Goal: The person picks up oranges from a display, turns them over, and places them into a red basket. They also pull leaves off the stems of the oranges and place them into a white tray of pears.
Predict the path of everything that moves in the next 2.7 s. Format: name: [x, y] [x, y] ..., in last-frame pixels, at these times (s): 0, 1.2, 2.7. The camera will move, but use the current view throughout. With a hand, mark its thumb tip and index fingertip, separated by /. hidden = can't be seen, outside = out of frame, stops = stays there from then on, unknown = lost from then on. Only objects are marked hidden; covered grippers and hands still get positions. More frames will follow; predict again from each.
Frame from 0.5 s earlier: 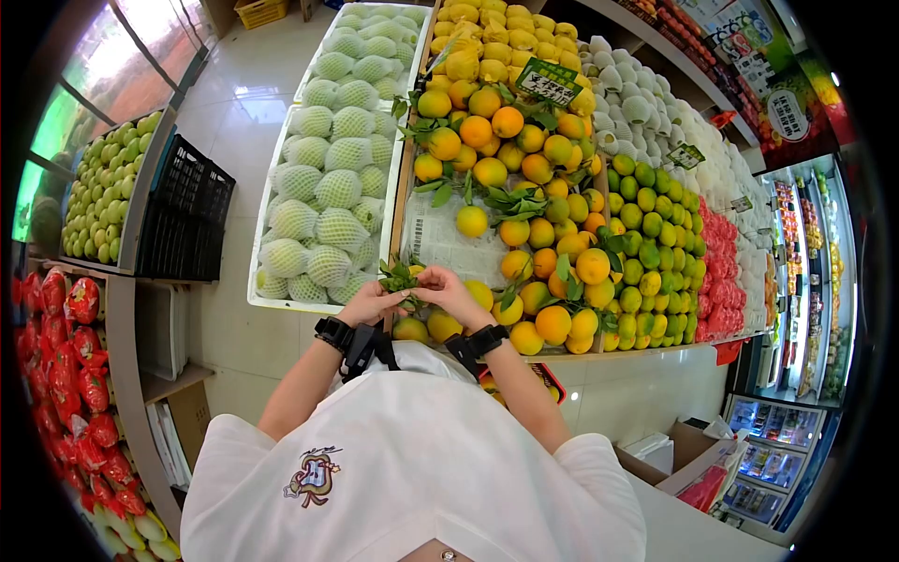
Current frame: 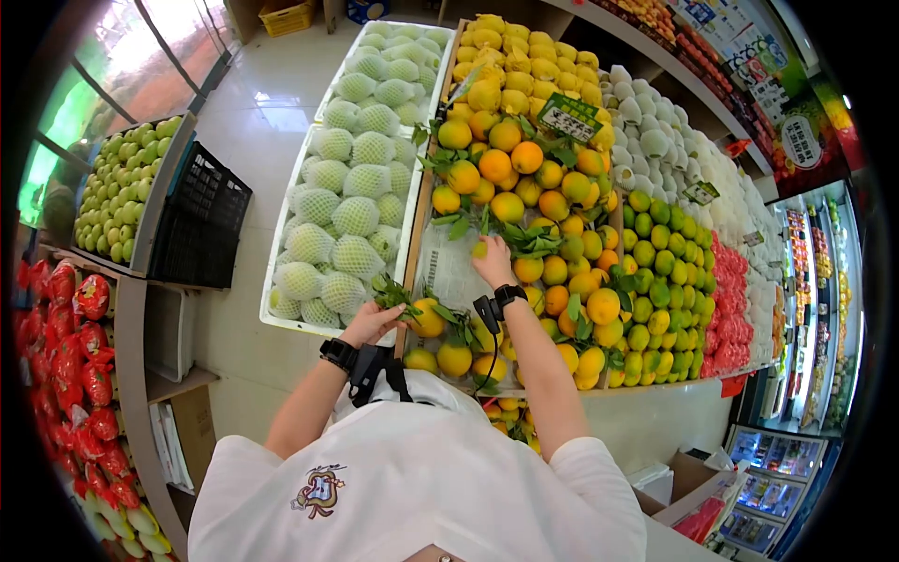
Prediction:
bunch of green leaves: [391, 295] [405, 287] [409, 283]
yellow-green orange: [483, 250] [462, 171] [450, 189]
left hand: [402, 303]/[405, 311] [412, 300]/[417, 300] [411, 295]/[416, 294]
right hand: [473, 258]/[482, 238] [456, 188]/[463, 161] [449, 203]/[447, 179]

